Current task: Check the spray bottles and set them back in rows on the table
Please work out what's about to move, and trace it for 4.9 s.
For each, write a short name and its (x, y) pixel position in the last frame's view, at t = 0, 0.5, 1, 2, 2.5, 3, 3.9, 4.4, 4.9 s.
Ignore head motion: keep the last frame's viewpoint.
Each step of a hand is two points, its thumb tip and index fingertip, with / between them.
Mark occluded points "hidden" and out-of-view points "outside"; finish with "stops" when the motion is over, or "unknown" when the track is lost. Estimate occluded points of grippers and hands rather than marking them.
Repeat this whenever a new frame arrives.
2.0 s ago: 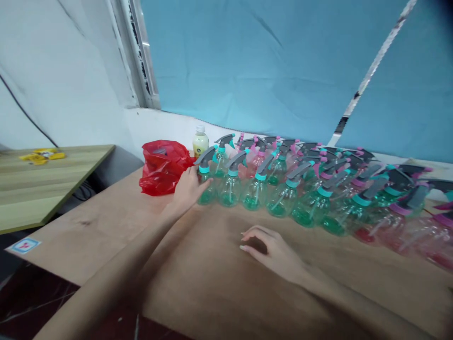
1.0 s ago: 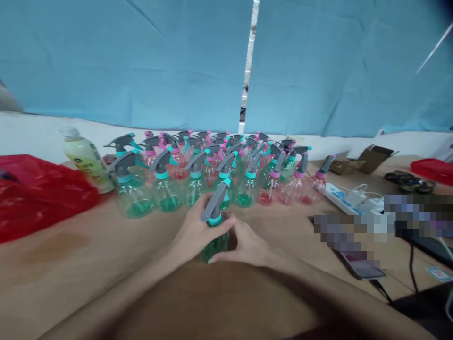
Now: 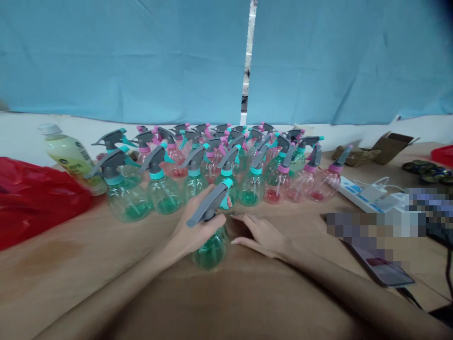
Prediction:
left hand: (217, 213)/(224, 208) (220, 213)/(230, 197) (224, 212)/(231, 195) (221, 211)/(227, 202) (222, 210)/(227, 203) (222, 209)/(225, 202) (223, 209)/(229, 198) unknown

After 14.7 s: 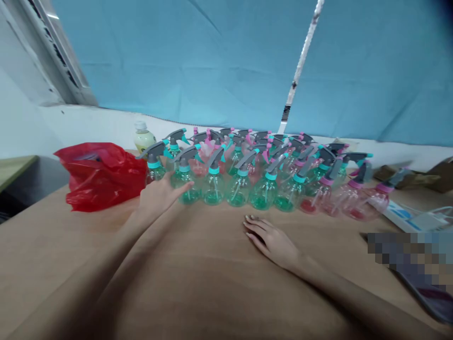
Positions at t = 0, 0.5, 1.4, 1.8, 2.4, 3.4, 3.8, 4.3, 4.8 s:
green spray bottle with grey trigger head: (186, 178) (185, 183) (283, 205) (283, 205) (283, 205) (278, 204) (284, 210) (297, 230) (298, 228)
left hand: (193, 182)/(172, 175) (191, 190)/(171, 184) (298, 243)/(296, 236) (340, 270)/(343, 262) (328, 265)/(335, 253) (259, 215)/(250, 197) (270, 237)/(263, 214) (300, 221)/(300, 193) (285, 212)/(295, 197)
right hand: (251, 236)/(243, 225) (261, 244)/(252, 231) (292, 247)/(287, 243) unknown

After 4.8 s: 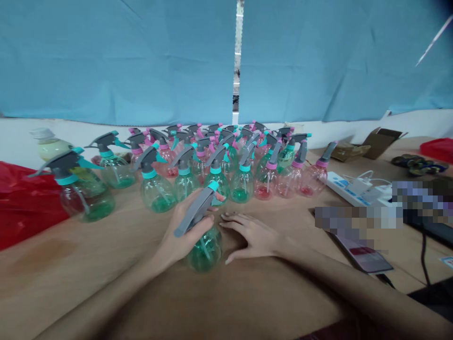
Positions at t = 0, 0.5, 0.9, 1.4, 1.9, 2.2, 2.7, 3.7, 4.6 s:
left hand: (213, 214)/(223, 196) (212, 215)/(220, 201) (211, 215)/(215, 213) (215, 212)/(221, 200) stops
right hand: (230, 265)/(220, 223) (234, 234)/(229, 221) (233, 230)/(229, 220) (234, 228)/(229, 220) (236, 228)/(229, 220) (237, 228)/(229, 220) (237, 228)/(229, 220) (224, 229)/(217, 223) (223, 228)/(216, 223)

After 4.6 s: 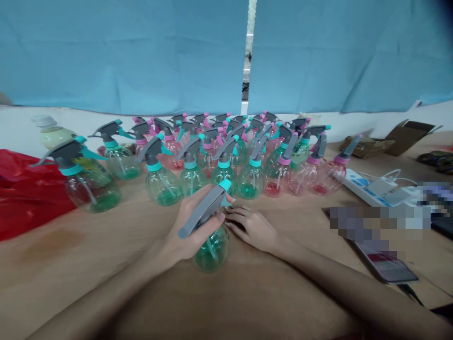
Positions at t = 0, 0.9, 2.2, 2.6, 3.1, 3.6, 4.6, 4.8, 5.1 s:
left hand: (225, 213)/(232, 200) (225, 210)/(231, 196) (225, 211)/(230, 203) (223, 211)/(225, 212) (224, 211)/(230, 194) (226, 211)/(231, 195) (226, 209)/(225, 211) (227, 208)/(232, 197) (228, 210)/(228, 195)

